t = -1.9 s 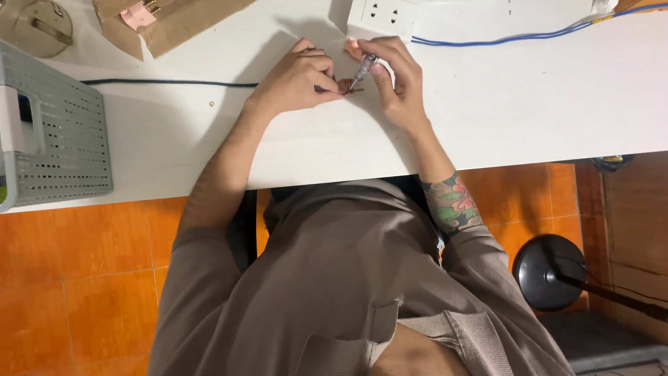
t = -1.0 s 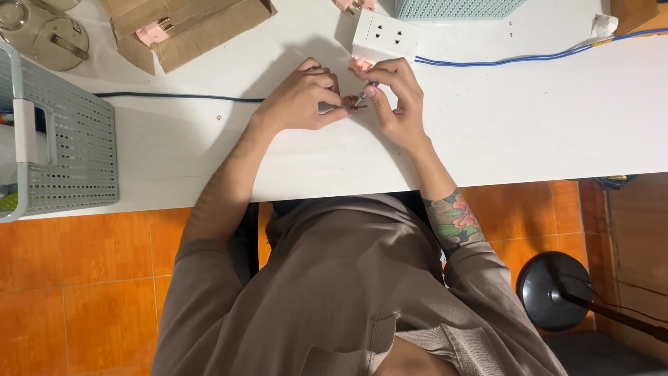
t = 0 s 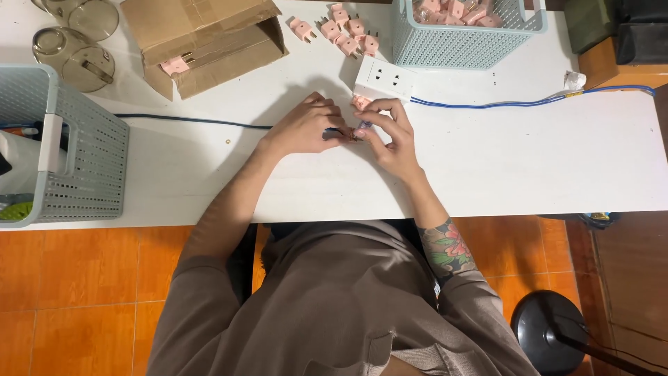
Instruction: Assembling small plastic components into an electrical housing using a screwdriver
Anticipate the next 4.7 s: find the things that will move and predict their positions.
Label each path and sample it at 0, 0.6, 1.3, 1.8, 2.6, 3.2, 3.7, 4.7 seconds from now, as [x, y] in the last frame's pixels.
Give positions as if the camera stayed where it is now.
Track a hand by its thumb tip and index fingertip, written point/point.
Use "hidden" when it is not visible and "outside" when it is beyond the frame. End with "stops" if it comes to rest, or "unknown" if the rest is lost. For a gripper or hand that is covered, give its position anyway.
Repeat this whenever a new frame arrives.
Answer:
clear-handled tester screwdriver: [363, 127] [363, 126] [389, 92] [376, 129] [372, 138] [375, 131] [372, 132] [372, 137]
right hand: [357, 129]/[357, 112] [362, 125]/[360, 109] [387, 98]/[389, 68] [350, 136]/[359, 129] [353, 141]/[354, 137] [355, 131]/[358, 122] [354, 132]/[358, 125] [352, 139]/[353, 136]

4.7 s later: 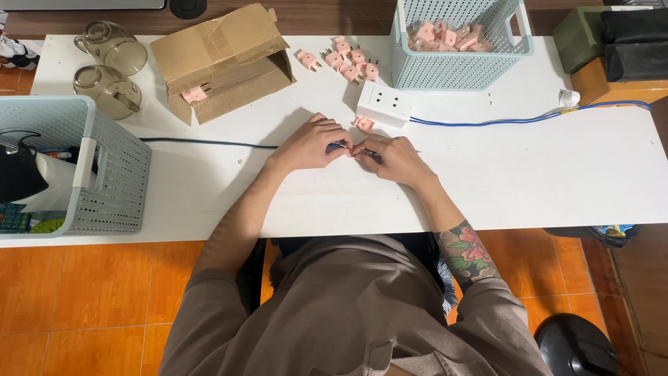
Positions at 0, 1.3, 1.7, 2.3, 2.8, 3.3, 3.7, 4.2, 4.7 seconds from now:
clear-handled tester screwdriver: [374, 155] [372, 147] [376, 149] [385, 141] [389, 134] [389, 135] [388, 137] [386, 138] [387, 122]
left hand: [348, 152]/[347, 147] [343, 147]/[346, 143] [329, 130]/[328, 130] [320, 138]/[326, 124] [346, 151]/[347, 137] [358, 158]/[358, 145] [359, 153]/[357, 143] stops
right hand: [355, 157]/[356, 154] [355, 159]/[361, 147] [356, 158]/[362, 144] [365, 150]/[369, 130] [378, 140]/[372, 121] [375, 142]/[370, 116] [381, 144]/[373, 120] [378, 148]/[372, 123] [384, 128]/[382, 104]

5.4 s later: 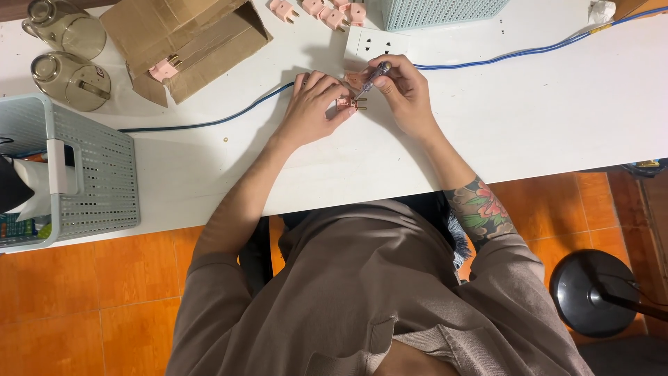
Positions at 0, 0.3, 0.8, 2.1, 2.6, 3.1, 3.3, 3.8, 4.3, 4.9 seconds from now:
clear-handled tester screwdriver: [373, 80] [371, 80] [367, 84] [362, 82] [360, 87] [364, 83] [363, 82] [365, 89] [366, 86] [407, 55]
pink plug body with brass pins: [348, 103] [349, 103] [350, 103] [352, 102] [351, 104] [352, 102] [352, 103] [354, 103] [352, 105] [319, 69]
left hand: [353, 108]/[344, 103] [353, 109]/[344, 102] [352, 108]/[345, 102] [352, 114]/[349, 97] [350, 115]/[347, 98] [353, 114]/[347, 98] [350, 117]/[344, 100] [352, 117]/[345, 102] [355, 116]/[344, 103] [336, 73]/[323, 67]
right hand: [376, 77]/[373, 64] [375, 78]/[370, 67] [365, 86]/[365, 70] [363, 76]/[360, 59] [360, 81]/[351, 66] [360, 80]/[356, 65] [367, 78]/[356, 56] [365, 83]/[360, 59] [362, 86]/[363, 60] [396, 53]/[410, 45]

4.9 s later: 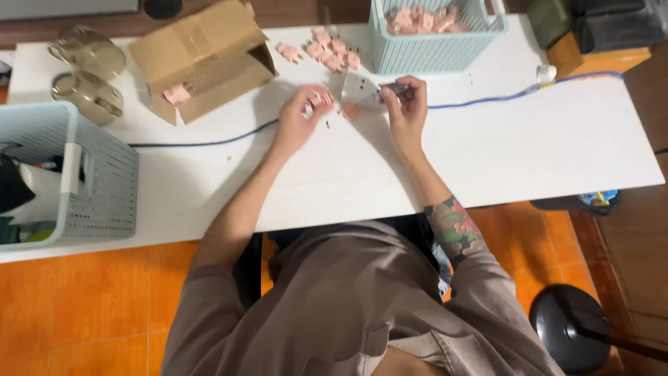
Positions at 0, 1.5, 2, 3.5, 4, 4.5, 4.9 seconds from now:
clear-handled tester screwdriver: [395, 91] [355, 99] [340, 97] [364, 109] stops
pink plug body with brass pins: [318, 99] [305, 81] [313, 84] [339, 110] [343, 117] stops
pink plug cover: [350, 111] [342, 122] [341, 121] [371, 88] [346, 113] stops
left hand: [333, 104]/[322, 98] [305, 86]/[299, 70] [312, 91]/[308, 75] [342, 122]/[340, 97] [343, 129]/[342, 105] stops
right hand: [386, 89]/[397, 83] [359, 115]/[357, 111] [352, 128]/[348, 117] [363, 99]/[375, 73] [344, 123]/[344, 104] stops

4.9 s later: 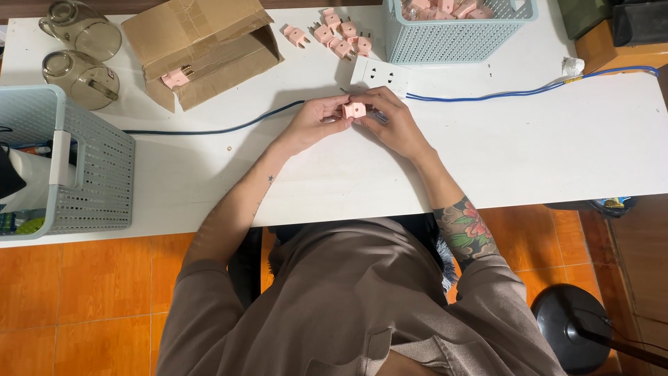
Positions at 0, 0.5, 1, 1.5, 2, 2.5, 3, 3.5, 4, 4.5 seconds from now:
pink plug body with brass pins: [353, 112] [331, 81] [318, 69] [322, 73] [339, 97] [343, 95] [343, 93] [346, 93] [316, 73] [324, 74]
pink plug cover: [356, 109] [332, 79] [318, 68] [322, 71] [339, 96] [343, 94] [343, 91] [346, 92] [316, 72] [324, 73]
left hand: [353, 125]/[354, 99] [331, 87]/[331, 68] [315, 73]/[311, 55] [320, 78]/[317, 59] [344, 106]/[344, 85] [343, 105]/[343, 87] [342, 104]/[342, 82] [343, 108]/[348, 85] [318, 78]/[314, 69] [316, 75]/[322, 68]
right hand: [354, 120]/[352, 100] [360, 104]/[360, 85] [333, 115]/[339, 113] [341, 120]/[345, 118] [345, 97]/[350, 98] [341, 97]/[349, 89] [343, 92]/[353, 79] [345, 95]/[347, 81] [335, 110]/[337, 107] [332, 112]/[335, 111]

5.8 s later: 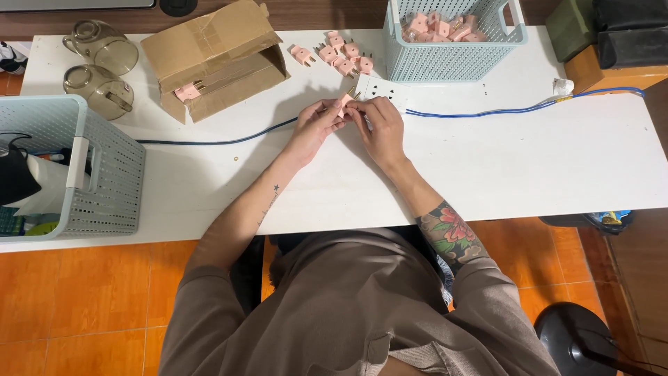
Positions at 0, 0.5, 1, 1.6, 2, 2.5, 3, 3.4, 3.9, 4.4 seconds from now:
clear-handled tester screwdriver: hidden hidden hidden [375, 117] [352, 101] [355, 113] [356, 111] [355, 108] [355, 106] [353, 103]
pink plug body with brass pins: [343, 106] [345, 105] [346, 106] [323, 83] [321, 84] [321, 83] [326, 86] [323, 84] [329, 85] [330, 86]
pink plug cover: [343, 104] [345, 104] [346, 105] [323, 83] [321, 84] [321, 83] [326, 86] [323, 84] [329, 85] [330, 86]
small metal screw: [348, 108] [349, 108] [337, 97] [323, 85] [321, 85] [321, 85] [327, 88] hidden hidden hidden
left hand: [341, 102]/[344, 105] [342, 105]/[346, 107] [343, 106]/[347, 106] [314, 86]/[320, 88] [314, 85]/[318, 88] [313, 85]/[319, 87] [318, 90]/[321, 88] [319, 90]/[319, 89] [326, 95]/[321, 96] [334, 95]/[327, 92]
right hand: [347, 108]/[350, 107] [351, 107]/[354, 107] [350, 106]/[361, 101] [371, 120]/[375, 117] [361, 110]/[357, 99] [353, 115]/[353, 107] [356, 111]/[354, 103] [356, 111]/[356, 105] [355, 110]/[361, 110] [354, 107]/[357, 105]

